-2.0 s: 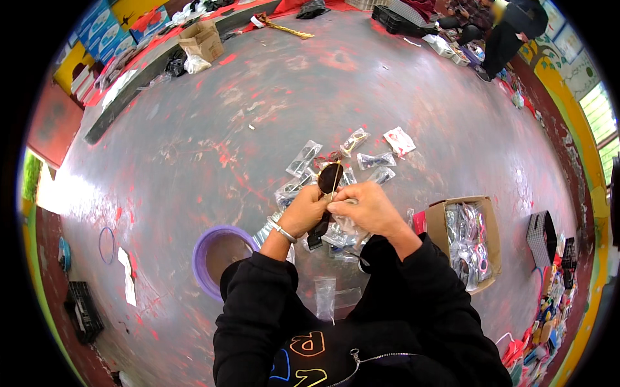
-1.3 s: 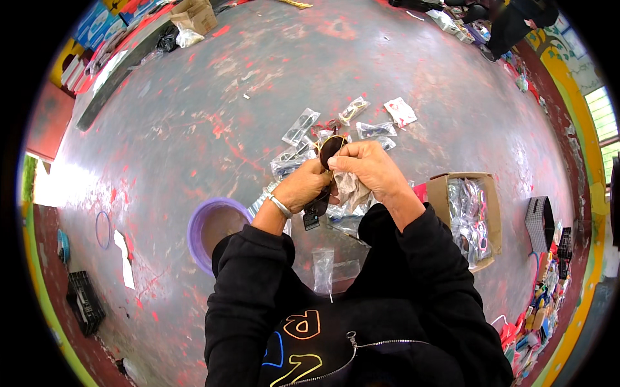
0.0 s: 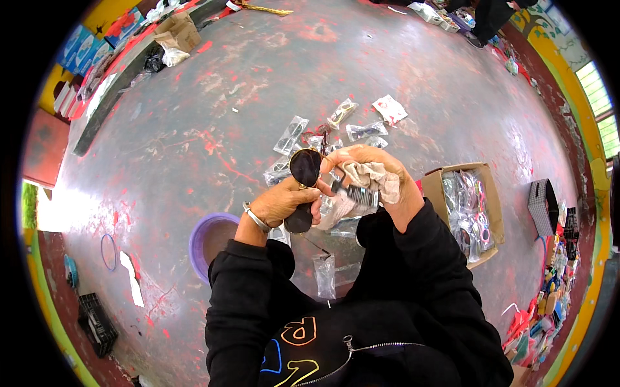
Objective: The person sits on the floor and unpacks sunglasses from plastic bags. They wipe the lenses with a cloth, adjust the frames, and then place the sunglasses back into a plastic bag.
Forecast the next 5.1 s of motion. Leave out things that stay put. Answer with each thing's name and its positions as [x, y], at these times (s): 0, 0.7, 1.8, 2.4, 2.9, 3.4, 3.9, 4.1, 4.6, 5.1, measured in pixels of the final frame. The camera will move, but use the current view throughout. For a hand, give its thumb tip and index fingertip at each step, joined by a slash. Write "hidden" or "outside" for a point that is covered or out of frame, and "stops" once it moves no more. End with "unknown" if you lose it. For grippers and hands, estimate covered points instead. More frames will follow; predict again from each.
gold-framed aviator sunglasses: [302, 189] [292, 179] [299, 190] [309, 194] [277, 176] [280, 175] [299, 160] [295, 167] [260, 167] [273, 168]
beige wiping cloth: [366, 180] [342, 164] [302, 179] [302, 181] [353, 172] [309, 189] [305, 206] [316, 170] [366, 139] [442, 171]
left hand: [322, 194]/[327, 194] [305, 166]/[322, 160] [319, 190]/[321, 196] [325, 188]/[332, 185] [285, 158]/[307, 148] [294, 156]/[313, 148] [302, 159]/[316, 150] [298, 156]/[314, 145] [273, 154]/[277, 133] [289, 161]/[290, 140]
right hand: [347, 153]/[333, 170] [362, 124]/[348, 126] [313, 176]/[302, 169] [315, 178]/[305, 171] [372, 141]/[363, 136] [310, 176]/[307, 165] [310, 204]/[302, 199] [321, 166]/[318, 157] [371, 120]/[366, 115] [472, 155]/[469, 151]

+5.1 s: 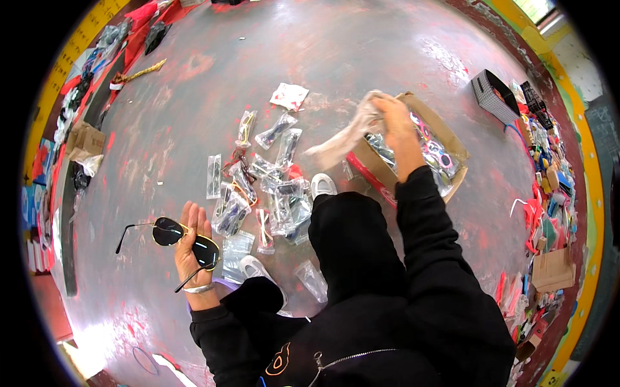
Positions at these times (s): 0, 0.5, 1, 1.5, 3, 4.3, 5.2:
beige wiping cloth: [349, 135] [357, 141] [363, 142] stops
left hand: [191, 230]/[187, 206] [198, 236]/[181, 202] [180, 235]/[158, 213] [176, 231]/[165, 208] [132, 251]/[151, 219] [161, 233]/[152, 232] [168, 234]/[168, 218]
right hand: [372, 100]/[367, 96] [369, 142]/[367, 128] [202, 274]/[183, 249] [201, 247]/[208, 242] [219, 229]/[214, 235] [210, 250]/[214, 256] [203, 255]/[206, 253]

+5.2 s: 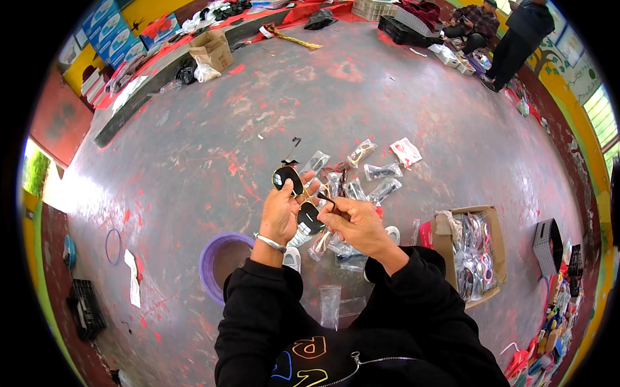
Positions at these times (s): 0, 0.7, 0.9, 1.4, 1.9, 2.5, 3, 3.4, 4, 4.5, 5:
gold-framed aviator sunglasses: [299, 198] [314, 208] [313, 208] [323, 216] [322, 219] [323, 219] [306, 224] [284, 216] [312, 208] [283, 193] [283, 201]
left hand: [290, 179]/[296, 168] [319, 198]/[319, 177] [324, 197]/[320, 175] [331, 203]/[332, 190] [324, 195]/[334, 194] [331, 203]/[335, 194] [316, 200]/[320, 198] [293, 194]/[296, 194] [305, 180]/[306, 167] [288, 177]/[298, 178] [284, 188]/[293, 188]
right hand: [324, 218]/[324, 218] [318, 213]/[325, 222] [355, 178]/[348, 195] [334, 209]/[338, 215] [336, 212]/[343, 216] [328, 215]/[338, 217] [349, 189]/[354, 186] [354, 195]/[361, 196] [313, 213]/[318, 225] [331, 194]/[339, 206] [366, 246]/[366, 248]

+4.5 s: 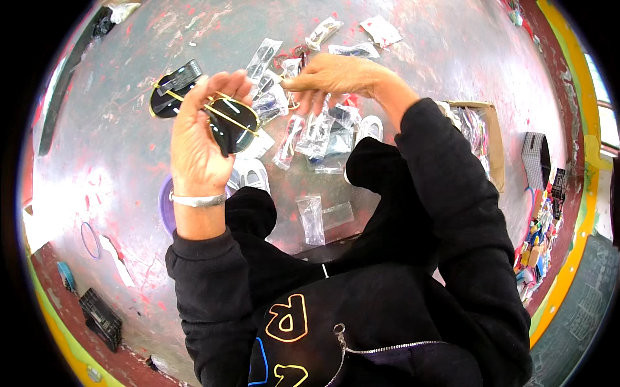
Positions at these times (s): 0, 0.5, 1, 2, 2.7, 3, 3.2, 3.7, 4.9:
gold-framed aviator sunglasses: [203, 108] [205, 121] [210, 112] [254, 113] [212, 106] [234, 114] [194, 110] [181, 119] [204, 127]
clear zip plastic bag: hidden [327, 153] [311, 119] [339, 70] [302, 80] [294, 119] [246, 75] [208, 76] [241, 70]
left hand: [204, 81]/[223, 76] [203, 99]/[220, 94] [213, 88]/[231, 82] [272, 114]/[286, 79] [225, 101]/[229, 78] [255, 105]/[258, 95] [198, 89]/[197, 87] [173, 95]/[175, 94] [210, 102]/[211, 102]
right hand: [286, 87]/[302, 102] [344, 142]/[344, 144] [320, 94]/[326, 104] [368, 38]/[351, 42] [307, 52]/[295, 64] [293, 50]/[281, 64] [313, 28]/[284, 48] [263, 104]/[252, 77] [303, 50]/[298, 60]

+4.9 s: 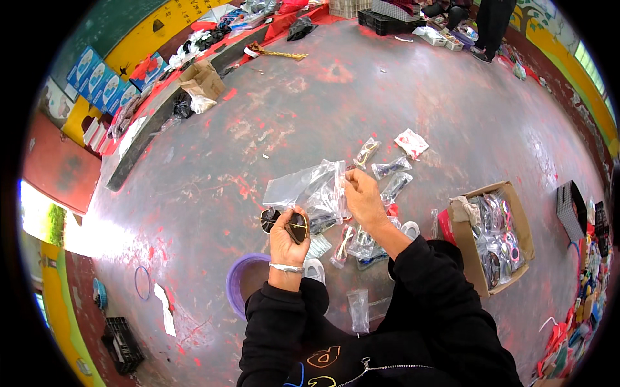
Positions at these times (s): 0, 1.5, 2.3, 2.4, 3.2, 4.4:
gold-framed aviator sunglasses: [285, 223] [293, 211] [296, 210] [292, 211] [320, 224] [324, 226]
clear zip plastic bag: [308, 192] [329, 207] [356, 181] [350, 181] [339, 186] [328, 176]
left hand: [289, 209]/[290, 209] [313, 214]/[312, 211] [305, 214]/[303, 209] [314, 215]/[313, 210] [343, 241]/[340, 241] [340, 235]/[334, 244]
right hand: [343, 180]/[341, 186] [344, 193]/[346, 198] [375, 171]/[379, 176] [375, 170]/[379, 174] [360, 177]/[365, 177] [340, 215]/[340, 212]

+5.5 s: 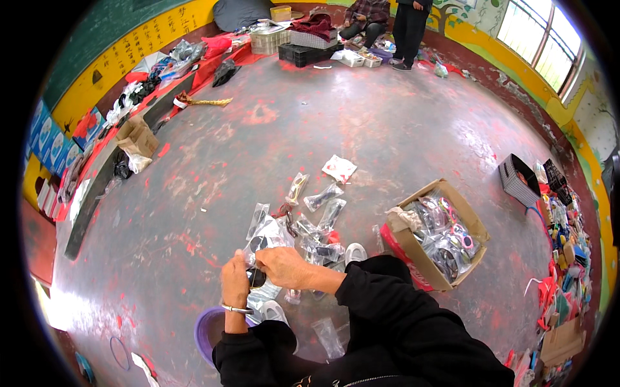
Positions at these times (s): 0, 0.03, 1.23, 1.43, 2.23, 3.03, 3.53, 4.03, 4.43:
gold-framed aviator sunglasses: [256, 265] [256, 264] [263, 278] [258, 267] [264, 273] [268, 270] [274, 275] [267, 273] [266, 271]
clear zip plastic bag: [268, 242] [268, 242] [262, 269] [254, 257] [256, 269] [262, 266] [266, 268] [262, 266] [258, 264]
left hand: [237, 252]/[245, 267] [234, 251]/[242, 267] [243, 256]/[242, 262] [233, 251]/[237, 259] [233, 256]/[241, 259] [251, 263]/[254, 268] [261, 265]/[261, 271] [237, 255]/[246, 262] [227, 254]/[242, 257]
right hand: [264, 267]/[264, 266] [264, 268]/[263, 266] [273, 236]/[274, 242] [267, 240]/[267, 242] [267, 242]/[270, 244] [269, 262]/[271, 256] [270, 264]/[274, 260] [273, 245]/[278, 245] [269, 237]/[273, 242]

